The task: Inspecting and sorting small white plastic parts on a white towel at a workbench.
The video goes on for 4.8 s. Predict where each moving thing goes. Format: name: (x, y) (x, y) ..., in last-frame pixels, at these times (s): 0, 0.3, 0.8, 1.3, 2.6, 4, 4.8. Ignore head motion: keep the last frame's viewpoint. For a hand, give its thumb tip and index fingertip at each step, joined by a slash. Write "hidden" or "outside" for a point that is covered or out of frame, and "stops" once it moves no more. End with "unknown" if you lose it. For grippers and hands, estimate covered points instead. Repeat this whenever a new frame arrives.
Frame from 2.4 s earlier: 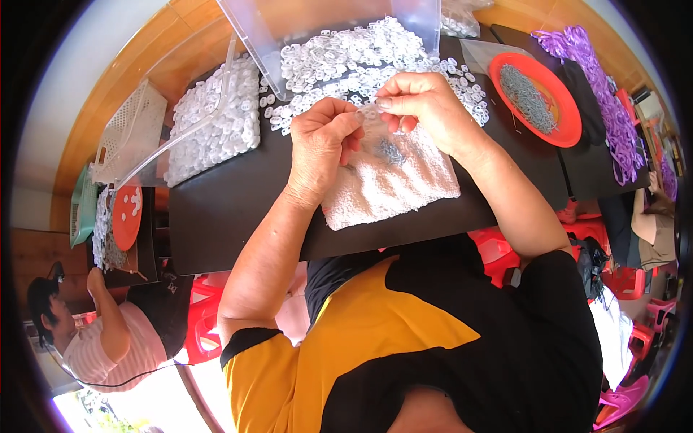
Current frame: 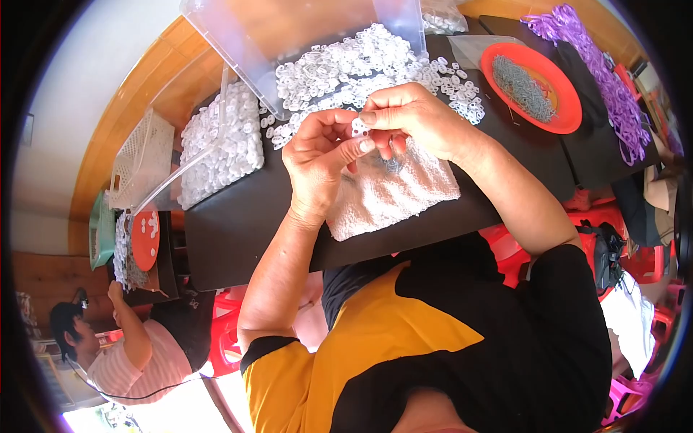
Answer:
small white plastic part: (360, 127) (357, 132) (358, 151) (352, 134) hidden hidden hidden
left hand: (369, 140)/(355, 120) (370, 142)/(355, 119) (373, 164)/(353, 141) (366, 142)/(349, 125) (170, 102)/(162, 106) (360, 153)/(350, 142) (361, 128)/(359, 121)
right hand: (363, 119)/(370, 137) (361, 121)/(372, 141) (360, 141)/(370, 161) (358, 126)/(364, 144) (384, 68)/(382, 84) (411, 88)/(403, 73) (399, 91)/(394, 91)

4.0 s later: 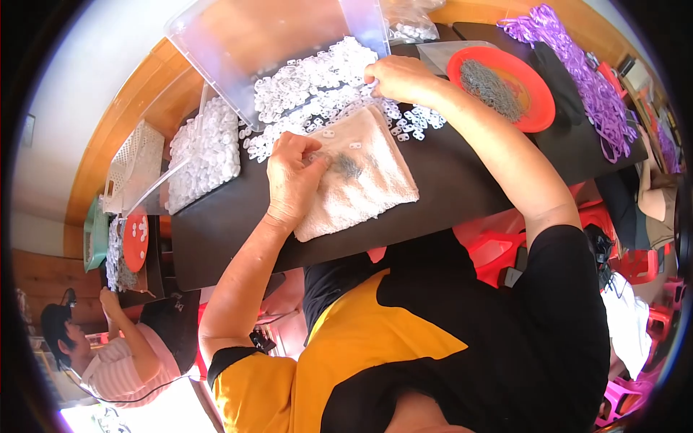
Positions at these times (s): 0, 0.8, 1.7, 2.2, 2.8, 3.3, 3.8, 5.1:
small white plastic part: hidden (352, 105) (343, 115) (345, 121) (347, 129) (335, 128) (334, 132) hidden
left hand: (326, 160)/(317, 150) (324, 136)/(323, 130) (333, 124)/(335, 125) (314, 125)/(314, 122) (342, 130)/(342, 134) (329, 125)/(333, 129) (326, 126)/(332, 133) (317, 117)/(319, 119)
right hand: (378, 96)/(371, 82) (361, 100)/(356, 100) (360, 112)/(353, 108) (370, 125)/(368, 122) (355, 125)/(356, 120) (348, 122)/(339, 118) (351, 127)/(343, 123) (382, 148)/(378, 148)

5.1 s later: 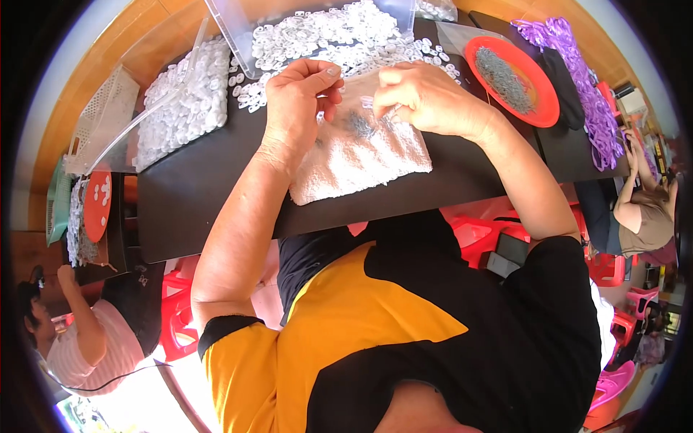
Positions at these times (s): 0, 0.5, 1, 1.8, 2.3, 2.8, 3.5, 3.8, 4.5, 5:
left hand: (334, 69)/(335, 73) (338, 73)/(337, 74) (337, 76)/(339, 72) (337, 77)/(337, 75) (341, 87)/(345, 79) (341, 82)/(348, 81) (337, 78)/(344, 80) (342, 77)/(343, 68) (338, 78)/(341, 77) (345, 79)/(346, 82)
right hand: (396, 115)/(392, 114) (393, 110)/(390, 109) (386, 84)/(382, 83) (387, 88)/(386, 87) (372, 74)/(372, 68) (360, 76)/(349, 62) (361, 76)/(356, 72) (360, 65)/(362, 63) (350, 71)/(350, 69) (353, 72)/(350, 69)

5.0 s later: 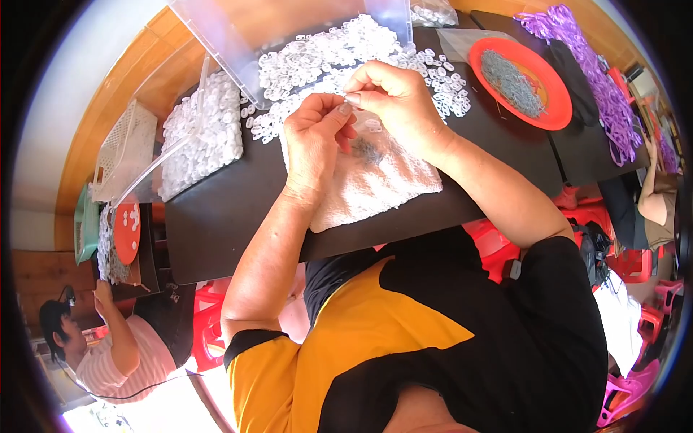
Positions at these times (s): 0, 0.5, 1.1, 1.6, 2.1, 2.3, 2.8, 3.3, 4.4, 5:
left hand: (347, 105)/(350, 107) (337, 99)/(340, 103) (340, 100)/(343, 104) (337, 99)/(339, 104) (344, 100)/(345, 104) (343, 103)/(346, 105) (346, 111)/(347, 114) (347, 112)/(347, 116) (337, 99)/(338, 103) (330, 98)/(335, 98)
right hand: (353, 97)/(351, 94) (357, 91)/(357, 90) (359, 93)/(357, 92) (353, 100)/(347, 97) (366, 96)/(355, 90) (366, 101)/(358, 94) (364, 116)/(359, 107) (365, 113)/(361, 109) (378, 98)/(372, 94) (383, 113)/(382, 109)

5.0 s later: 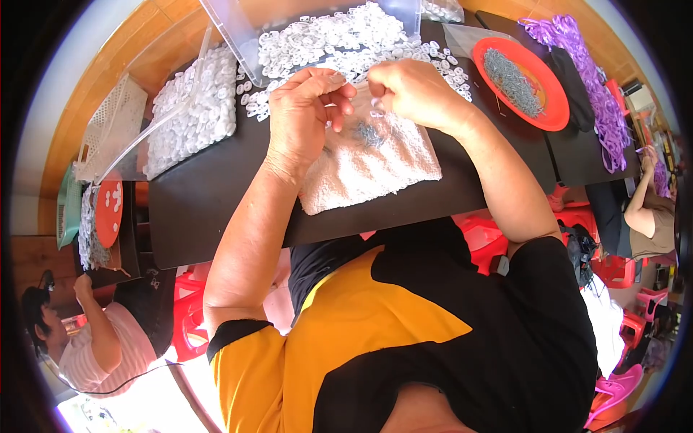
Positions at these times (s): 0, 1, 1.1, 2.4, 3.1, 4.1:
small white plastic part: hidden (356, 77) (356, 78) (357, 86) (354, 93) hidden
left hand: (335, 77)/(339, 78) (346, 83)/(345, 84) (346, 83)/(345, 85) (369, 98)/(358, 77) (368, 105)/(352, 85) (197, 37)/(183, 33)
right hand: (385, 99)/(384, 95) (367, 71)/(367, 64) (366, 71)/(366, 65) (367, 71)/(367, 74) (357, 82)/(368, 105) (374, 78)/(373, 77)

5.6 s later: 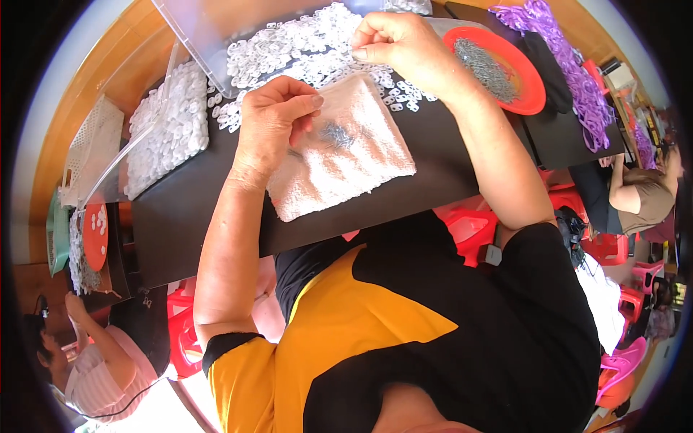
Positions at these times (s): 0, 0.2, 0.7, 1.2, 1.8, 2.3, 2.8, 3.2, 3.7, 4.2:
small white plastic part: hidden hidden hidden hidden hidden hidden (313, 83) (315, 93) (316, 105) (313, 106)
left hand: (319, 99)/(318, 99) (303, 91)/(308, 85) (279, 78)/(282, 80) (290, 82)/(294, 83) (298, 87)/(301, 85) (301, 90)/(302, 87) (300, 91)/(303, 83) (305, 92)/(311, 94) (311, 95)/(316, 99) (307, 95)/(312, 100)
right hand: (358, 51)/(360, 49) (399, 74)/(397, 70) (374, 79)/(373, 75) (372, 122)/(368, 124) (374, 121)/(371, 120) (355, 92)/(346, 88) (322, 81)/(322, 75) (327, 85)/(322, 79) (324, 91)/(330, 85) (323, 92)/(323, 87)

